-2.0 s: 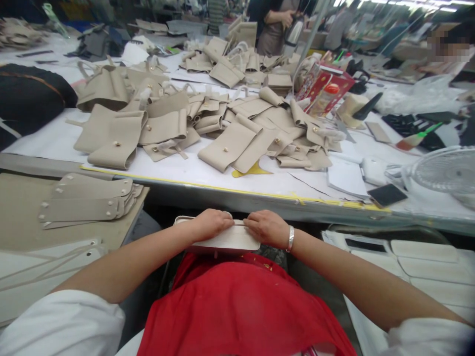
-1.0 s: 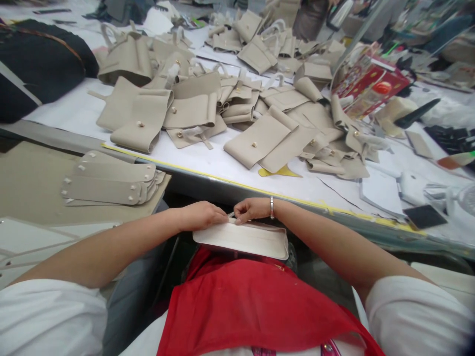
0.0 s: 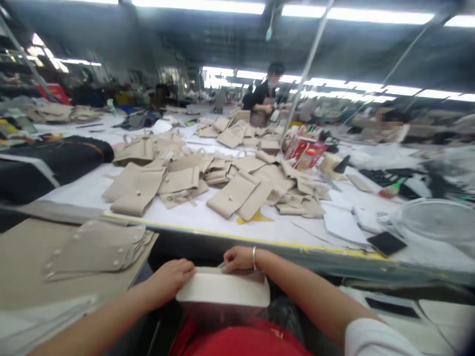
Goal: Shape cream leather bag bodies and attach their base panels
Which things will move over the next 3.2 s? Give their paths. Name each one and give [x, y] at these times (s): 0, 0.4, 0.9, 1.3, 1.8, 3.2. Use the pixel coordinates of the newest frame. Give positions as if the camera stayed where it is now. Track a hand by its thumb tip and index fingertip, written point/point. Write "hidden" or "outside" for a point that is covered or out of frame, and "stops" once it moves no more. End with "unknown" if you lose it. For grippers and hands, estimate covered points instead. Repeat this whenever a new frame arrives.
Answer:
cream leather bag body: [223, 292] [225, 283] [225, 287] [226, 285] [226, 282] [223, 286]
left hand: [188, 275]/[197, 273] [235, 304]/[239, 300] [237, 306]/[240, 303] [236, 308]/[241, 303] [238, 305]/[240, 301] [241, 302]/[235, 304]
right hand: [227, 272]/[233, 267] [268, 306]/[265, 292] [265, 309]/[263, 309] [264, 308]/[263, 310] [261, 301]/[261, 305] [260, 308]/[259, 309]

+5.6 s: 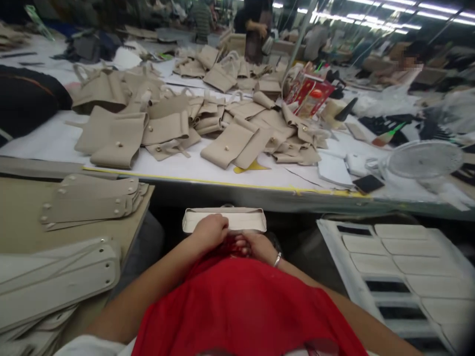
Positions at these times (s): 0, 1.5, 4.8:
yellow forked shaping tool: [251, 166] [251, 166] [270, 187]
left hand: [227, 227]/[225, 230] [199, 227]/[196, 229] unknown
right hand: [243, 230]/[238, 237] [215, 230]/[208, 240] [276, 196]/[274, 179]

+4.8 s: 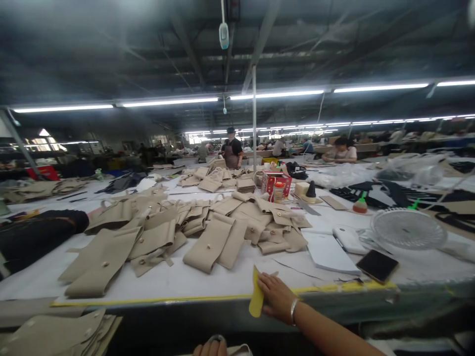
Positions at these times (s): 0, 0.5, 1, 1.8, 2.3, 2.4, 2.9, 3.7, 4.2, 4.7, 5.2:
yellow forked shaping tool: [257, 294] [257, 329] [246, 340] outside outside outside outside outside outside outside outside
right hand: [262, 310]/[256, 282] [260, 326]/[243, 306] [259, 325]/[247, 329] [244, 337]/[256, 352] [239, 340]/[252, 348] [238, 341]/[250, 348] [234, 344]/[246, 351] [194, 346]/[205, 342] [270, 337]/[284, 353] outside outside

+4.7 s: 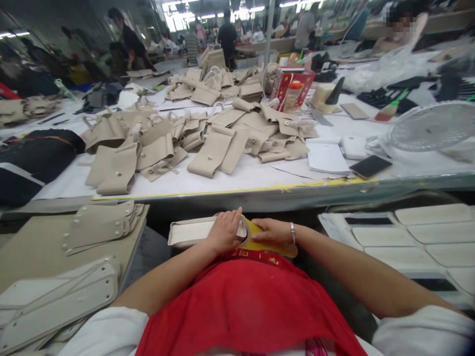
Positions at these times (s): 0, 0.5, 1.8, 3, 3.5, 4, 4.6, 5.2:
yellow forked shaping tool: [260, 239] [259, 242] [251, 245] [257, 198] [247, 193] [237, 197] [202, 213] [175, 218]
left hand: [241, 237]/[242, 210] [240, 235]/[236, 206] [252, 219]/[249, 204] [244, 242]/[238, 214] [243, 242]/[236, 213] [245, 240]/[237, 216] [147, 225]/[160, 218] [157, 221]/[172, 220]
right hand: [252, 240]/[253, 236] [249, 236]/[249, 237] [243, 228]/[240, 242] [246, 191]/[244, 196] [239, 189]/[238, 194] [229, 195]/[229, 198] [201, 214]/[201, 213] [155, 220]/[170, 217]

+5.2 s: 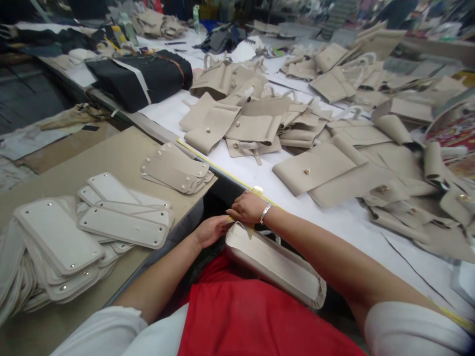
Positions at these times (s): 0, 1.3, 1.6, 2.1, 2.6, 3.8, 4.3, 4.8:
cream leather bag body: [273, 265] [277, 273] [266, 279] [281, 280] [279, 276] [294, 275] [278, 284] [281, 281]
yellow forked shaping tool: [245, 222] [291, 242] [286, 268] [233, 264] [218, 262] hidden [358, 235] [373, 242]
left hand: [228, 214]/[238, 219] [245, 226]/[248, 230] [245, 233]/[243, 235] [230, 216]/[249, 226] [226, 217]/[247, 225] [269, 234]/[259, 233] [237, 233]/[241, 226] [245, 237]/[245, 228]
right hand: [227, 212]/[237, 214] [290, 231]/[291, 242] [288, 275]/[284, 276] [240, 269]/[240, 280] [226, 259]/[226, 267] unknown

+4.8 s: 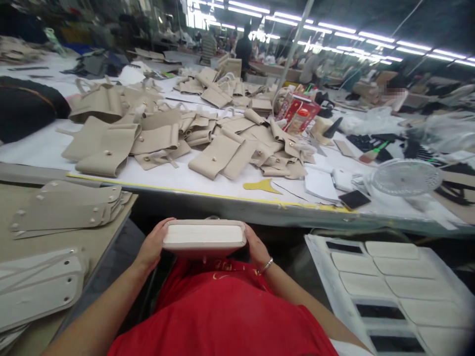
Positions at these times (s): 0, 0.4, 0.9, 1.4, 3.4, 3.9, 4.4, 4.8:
studded cream base panel: hidden hidden hidden hidden outside [187, 227] [202, 238] [199, 235]
left hand: [169, 224]/[173, 219] [172, 229]/[174, 217] [182, 238]/[183, 218] [190, 249]/[194, 219] unknown
right hand: [247, 227]/[239, 222] [241, 229]/[238, 219] [240, 244]/[234, 220] [232, 250]/[225, 219] unknown

